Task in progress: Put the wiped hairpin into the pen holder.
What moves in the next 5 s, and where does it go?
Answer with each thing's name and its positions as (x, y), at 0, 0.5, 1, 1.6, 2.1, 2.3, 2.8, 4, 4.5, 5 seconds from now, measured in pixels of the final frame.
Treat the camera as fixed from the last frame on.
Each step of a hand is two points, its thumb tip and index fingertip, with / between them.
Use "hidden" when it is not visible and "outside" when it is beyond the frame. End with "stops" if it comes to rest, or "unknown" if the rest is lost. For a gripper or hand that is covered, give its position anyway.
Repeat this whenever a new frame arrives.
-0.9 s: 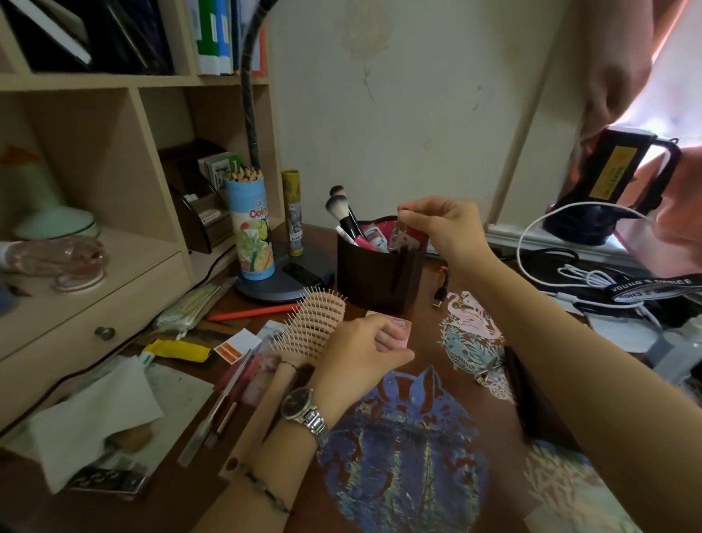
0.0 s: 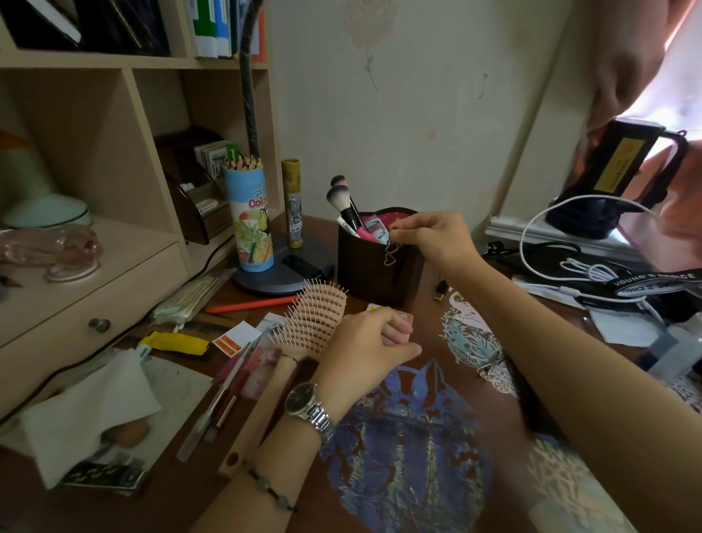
cross-shaped metal hairpin: (491, 364) (491, 364) (491, 364) (491, 364) (489, 371) (484, 358) (468, 309) (384, 229) (380, 229) (373, 251)
left hand: (424, 343)/(414, 329) (424, 343)/(413, 327) (425, 347)/(415, 330) (426, 361)/(416, 345) (421, 362)/(412, 347) (421, 364)/(412, 349) (420, 363)/(412, 349) (425, 352)/(417, 337) (418, 341)/(408, 328) (415, 338)/(405, 323)
right hand: (390, 233)/(389, 228) (386, 243)/(385, 239) (402, 234)/(405, 219) (485, 341)/(476, 328) (486, 379)/(476, 367) (482, 364)/(482, 347) (470, 315)/(469, 303) (387, 208)/(390, 207) (382, 204)/(388, 202) (375, 230)/(382, 231)

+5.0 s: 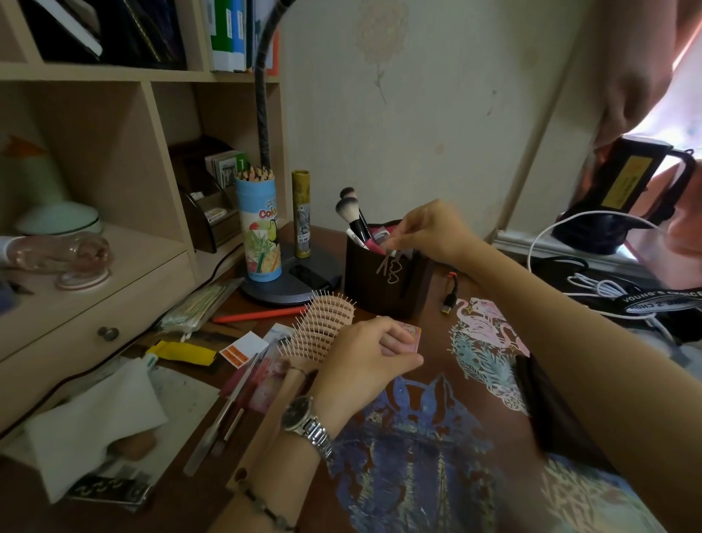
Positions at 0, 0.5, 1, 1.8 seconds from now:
right hand: (385, 243)/(392, 244) (377, 248)/(384, 247) (377, 249)/(384, 251) (546, 287)/(553, 270)

